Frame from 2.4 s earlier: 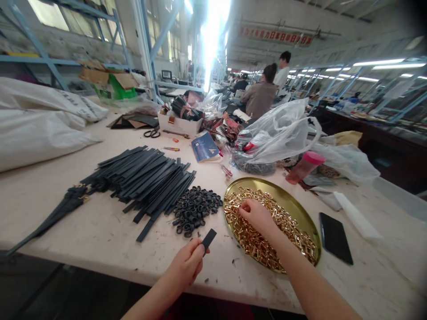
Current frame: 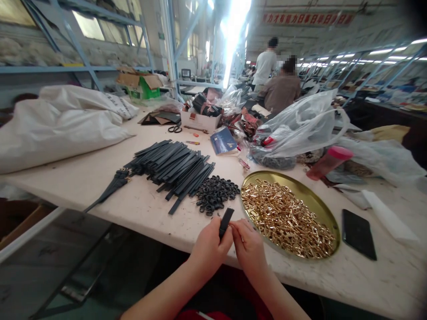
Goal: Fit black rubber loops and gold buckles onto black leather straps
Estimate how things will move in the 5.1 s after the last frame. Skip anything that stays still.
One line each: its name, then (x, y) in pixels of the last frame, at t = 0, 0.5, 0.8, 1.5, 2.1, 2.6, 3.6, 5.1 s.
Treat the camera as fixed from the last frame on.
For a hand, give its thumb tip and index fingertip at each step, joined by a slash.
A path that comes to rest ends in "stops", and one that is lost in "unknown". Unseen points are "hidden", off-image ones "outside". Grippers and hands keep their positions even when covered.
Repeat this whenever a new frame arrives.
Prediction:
black leather strap: (224, 226) (223, 226) (219, 224) (222, 236) (217, 225) (209, 244) (222, 237) (219, 220)
gold buckle: hidden (230, 224) (227, 225) (228, 229) (227, 232) (224, 234) (232, 227) hidden
left hand: (229, 228)/(228, 232) (227, 229)/(228, 232) (225, 227)/(225, 231) (224, 238)/(223, 250) (222, 227)/(218, 238) (224, 229)/(221, 235) (225, 241)/(225, 248) (219, 219)/(218, 225)
right hand: (232, 227)/(225, 228) (232, 223)/(230, 230) (232, 221)/(229, 228) (231, 225)/(230, 225) (227, 234)/(226, 227) (226, 238)/(222, 240) (231, 229)/(231, 231) (235, 196)/(233, 197)

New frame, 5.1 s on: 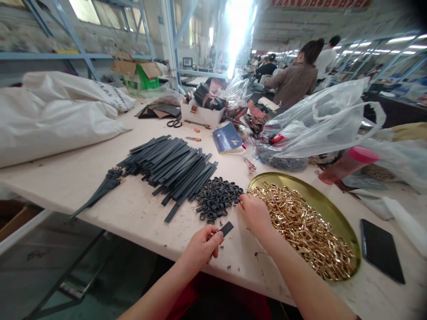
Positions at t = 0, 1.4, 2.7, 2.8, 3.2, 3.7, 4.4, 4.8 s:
black leather strap: (222, 233) (219, 250) (229, 280) (222, 293) (216, 299) (228, 261) (216, 245) (205, 244)
black leather strap: hidden hidden hidden hidden hidden hidden (178, 198) (211, 272)
gold buckle: hidden (219, 244) (242, 271) (248, 275) (248, 272) (246, 265) (243, 238) (244, 238)
black rubber loop: hidden hidden hidden hidden (232, 280) (229, 259) (231, 240) (232, 240)
black rubber loop: (239, 200) (232, 246) hidden hidden hidden hidden (237, 238) (238, 238)
left hand: (222, 232)/(221, 239) (220, 250)/(216, 247) (237, 287)/(237, 269) (238, 289)/(237, 269) (234, 282)/(236, 265) (234, 266)/(228, 291) (179, 215)/(180, 212) (221, 267)/(223, 255)
right hand: (241, 203)/(238, 203) (238, 243)/(229, 248) (235, 275)/(233, 279) (237, 272)/(234, 279) (237, 270)/(235, 277) (235, 260)/(227, 258) (247, 236)/(243, 225) (230, 232)/(227, 227)

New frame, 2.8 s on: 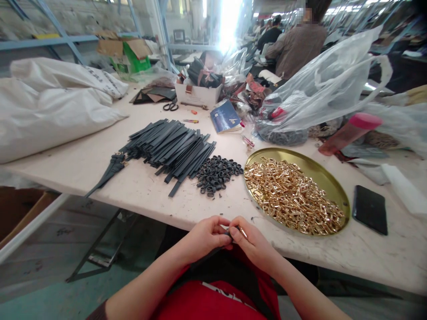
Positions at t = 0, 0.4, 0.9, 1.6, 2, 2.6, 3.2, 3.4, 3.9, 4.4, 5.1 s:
black leather strap: (219, 245) (215, 247) (224, 219) (213, 211) (206, 209) stops
black leather strap: hidden hidden hidden (177, 174) (209, 230) (206, 223) (217, 206) (219, 207) (223, 213) (226, 208) (227, 202)
gold buckle: (242, 233) (242, 231) (241, 227) (239, 205) stops
black rubber loop: hidden (229, 238) (227, 223) (228, 208) stops
black rubber loop: hidden hidden hidden hidden hidden (234, 175) (236, 191) (230, 197) (230, 210) (227, 208) hidden
left hand: (232, 240)/(232, 227) (229, 237)/(232, 225) (229, 225)/(224, 243) (179, 188)/(180, 187) (217, 225)/(219, 218) (215, 211)/(218, 207) (217, 211)/(220, 217) (218, 211)/(219, 221) (222, 214)/(222, 223) (225, 209)/(226, 216) (228, 204)/(227, 212)
right hand: (231, 228)/(229, 235) (231, 227)/(230, 234) (230, 221)/(224, 221) (241, 201)/(238, 194) (224, 197)/(223, 195) (236, 180)/(236, 181) (232, 192)/(236, 195) (233, 196)/(233, 197) (231, 210)/(232, 208) (224, 215)/(224, 208) (261, 186)/(261, 189)

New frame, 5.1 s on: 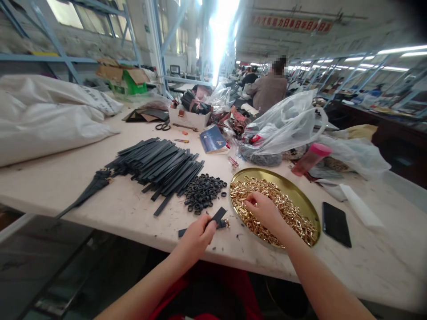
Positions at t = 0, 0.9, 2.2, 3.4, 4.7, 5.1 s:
black leather strap: (215, 220) (207, 223) (210, 240) (207, 218) (203, 232) (204, 238)
gold buckle: (246, 203) (219, 218) (208, 240) hidden (207, 238) (210, 241)
black rubber loop: hidden hidden hidden (223, 192) (212, 228) (211, 238)
left hand: (216, 221)/(215, 230) (207, 226)/(209, 236) (211, 245)/(207, 251) (208, 222)/(208, 228) (208, 235)/(212, 231) (210, 240)/(211, 231)
right hand: (246, 203)/(247, 206) (221, 219)/(222, 216) (214, 240)/(215, 241) (225, 195)/(223, 196) (212, 227)/(212, 227) (212, 234)/(209, 237)

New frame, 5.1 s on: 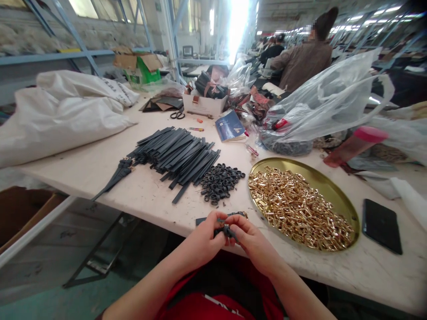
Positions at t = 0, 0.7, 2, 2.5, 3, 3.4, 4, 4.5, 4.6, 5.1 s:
black leather strap: (223, 230) (230, 254) (233, 244) (215, 222) (217, 217) stops
black leather strap: hidden hidden hidden (183, 174) (199, 217) (211, 254) (205, 223) (211, 230) (210, 233) (192, 189)
gold buckle: (228, 233) (230, 236) (244, 239) hidden hidden hidden (247, 217) stops
black rubber loop: hidden hidden (232, 238) hidden hidden hidden (233, 216) (233, 216) (233, 216) hidden
black rubber loop: (229, 229) hidden hidden hidden hidden hidden (239, 215) (239, 215) (239, 215) hidden
black rubber loop: hidden hidden hidden hidden hidden hidden hidden (235, 179) (240, 179) (228, 212)
left hand: (227, 231)/(229, 222) (229, 243)/(224, 240) (235, 243)/(234, 258) (184, 188)/(186, 189) (185, 234)/(187, 234) (225, 239)/(232, 235) (212, 206)/(218, 209) (218, 211)/(219, 206) (219, 214)/(220, 209) (190, 183)/(184, 176)
right hand: (230, 226)/(226, 228) (231, 244)/(232, 244) (237, 235)/(233, 234) (232, 207)/(230, 209) (240, 201)/(235, 196) (231, 201)/(230, 205) (245, 182)/(244, 181) (237, 181)/(237, 182) (240, 182)/(237, 180) (230, 214)/(229, 207)

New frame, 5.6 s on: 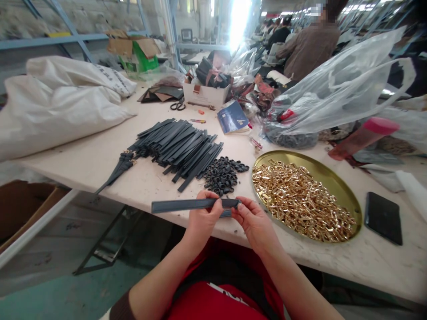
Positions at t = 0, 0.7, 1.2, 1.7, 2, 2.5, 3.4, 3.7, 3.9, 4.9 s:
black leather strap: (195, 204) (203, 254) (231, 219) (224, 225) (228, 221) (219, 216) (229, 221) (229, 226) (230, 226) (220, 206)
gold buckle: hidden hidden hidden (259, 183) (244, 200) (233, 211) (232, 223) (231, 227) (233, 227) hidden
black rubber loop: (238, 204) (241, 220) (236, 218) hidden hidden hidden hidden hidden hidden hidden
left hand: (221, 202)/(217, 200) (232, 232)/(234, 223) (236, 220)/(235, 208) (235, 213)/(238, 217) (244, 206)/(240, 211) (233, 216)/(230, 219) (233, 226)/(232, 232) (233, 229)/(230, 235) (235, 231)/(229, 237) (222, 205)/(222, 209)
right hand: (239, 205)/(239, 200) (246, 220)/(241, 213) (237, 222)/(237, 206) (261, 184)/(261, 189) (248, 196)/(250, 203) (240, 218)/(235, 202) (234, 222)/(234, 225) (237, 222)/(235, 228) (239, 225)/(236, 228) (232, 187)/(234, 191)

